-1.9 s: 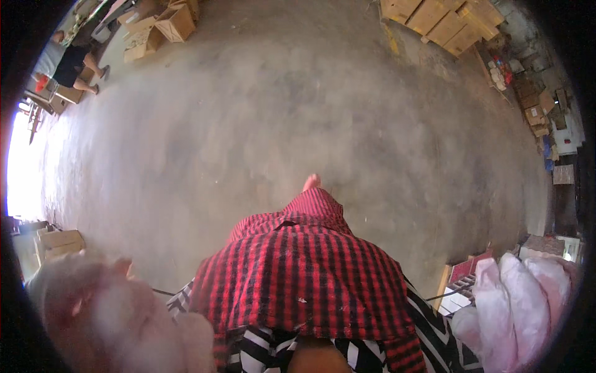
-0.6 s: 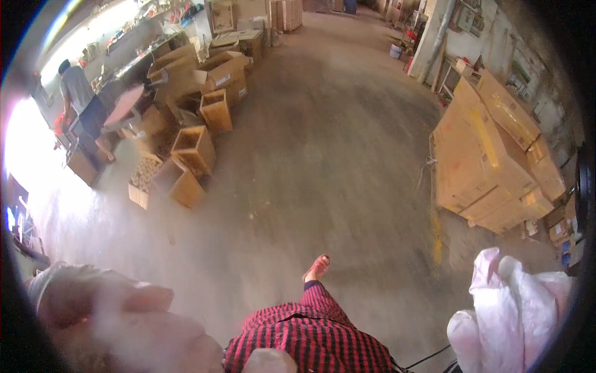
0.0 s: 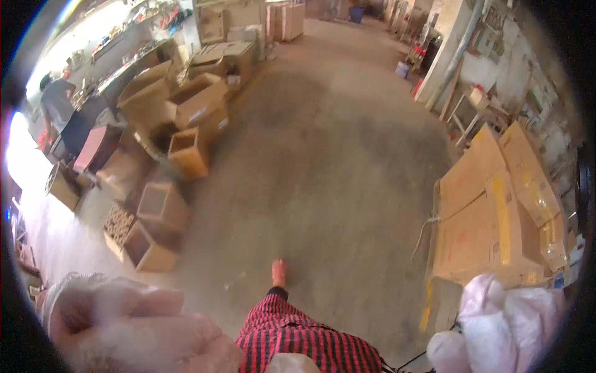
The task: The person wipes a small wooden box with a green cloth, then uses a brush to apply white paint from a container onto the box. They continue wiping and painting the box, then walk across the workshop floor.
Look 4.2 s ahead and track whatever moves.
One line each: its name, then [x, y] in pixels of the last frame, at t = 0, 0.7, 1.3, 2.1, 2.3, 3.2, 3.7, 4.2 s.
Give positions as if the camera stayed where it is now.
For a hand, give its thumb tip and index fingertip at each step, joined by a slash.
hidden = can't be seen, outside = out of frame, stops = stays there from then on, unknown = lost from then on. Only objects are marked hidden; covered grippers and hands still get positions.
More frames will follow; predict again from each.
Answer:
left hand: [192, 297]/[189, 277] [314, 25]/[318, 20] [277, 49]/[276, 50] [277, 56]/[275, 57] [292, 39]/[291, 41] [307, 35]/[305, 37] [336, 26]/[335, 27] [325, 19]/[325, 19]
right hand: [377, 275]/[373, 250] [376, 48]/[373, 38] [354, 56]/[355, 58] [363, 63]/[364, 66] [365, 60]/[366, 63] [366, 44]/[367, 45] [354, 44]/[354, 45] [348, 32]/[348, 33]

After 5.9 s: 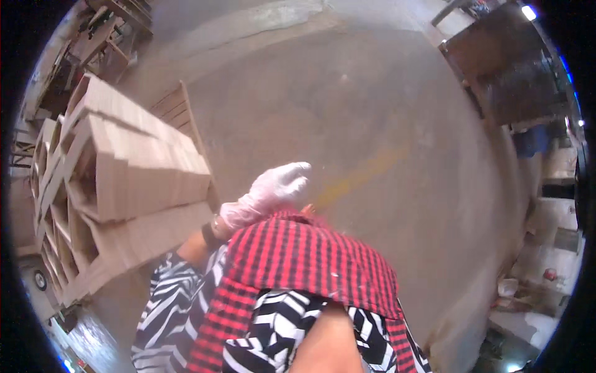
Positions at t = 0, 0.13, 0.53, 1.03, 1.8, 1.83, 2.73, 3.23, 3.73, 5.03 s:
left hand: [297, 175]/[300, 166] [239, 171]/[250, 165] [100, 181]/[113, 172] [120, 138]/[128, 134] [168, 12]/[173, 14] [171, 9]/[176, 11] outside outside outside outside
right hand: [359, 242]/[357, 245] [364, 231]/[361, 234] [301, 257]/[301, 257] [338, 192]/[336, 201] [305, 79]/[304, 82] [303, 71]/[302, 75] outside outside outside outside

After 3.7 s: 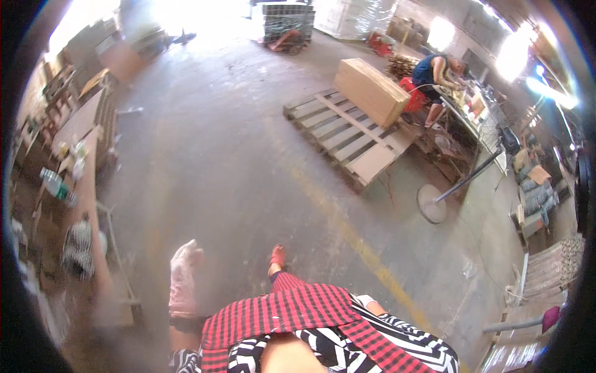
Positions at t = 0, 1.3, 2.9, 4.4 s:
left hand: [187, 247]/[193, 243] [225, 52]/[226, 55] [313, 13]/[313, 15] [369, 20]/[369, 22]
right hand: [351, 297]/[350, 301] [295, 85]/[294, 87] [330, 47]/[329, 47] [384, 46]/[383, 47]

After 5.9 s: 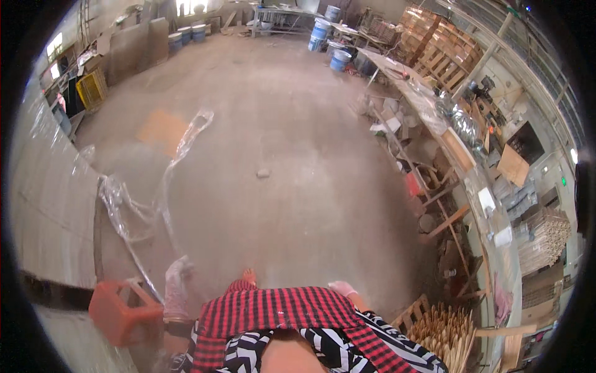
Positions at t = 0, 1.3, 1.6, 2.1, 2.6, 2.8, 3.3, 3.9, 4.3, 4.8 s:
left hand: [183, 256]/[189, 254] [263, 61]/[264, 65] [281, 52]/[282, 56] [271, 48]/[269, 51] [292, 28]/[292, 31] [292, 30]/[292, 32] [291, 22]/[291, 25] [310, 15]/[309, 17] [313, 18]/[311, 22] [315, 21]/[314, 22]
right hand: [328, 288]/[330, 290] [332, 140]/[330, 144] [336, 118]/[334, 122] [332, 78]/[333, 82] [331, 68]/[331, 72] [332, 63]/[331, 66] [328, 40]/[328, 43] [329, 34]/[328, 35] stops

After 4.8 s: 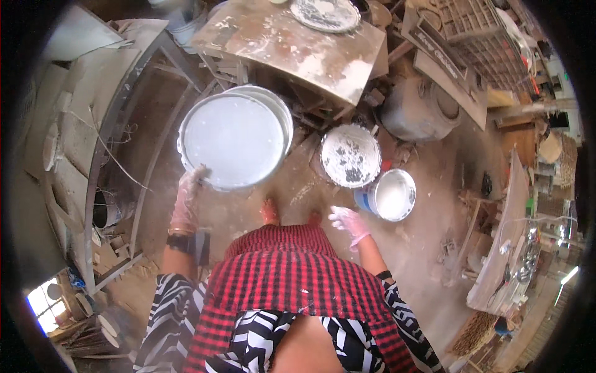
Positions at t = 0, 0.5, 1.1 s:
round pale gray bucket lid: [232, 141] [293, 113] [347, 75]
left hand: [201, 168]/[203, 165] [231, 158]/[229, 150] [233, 174]/[237, 174]
right hand: [338, 210]/[332, 208] [345, 131]/[338, 125] [366, 94]/[363, 103]

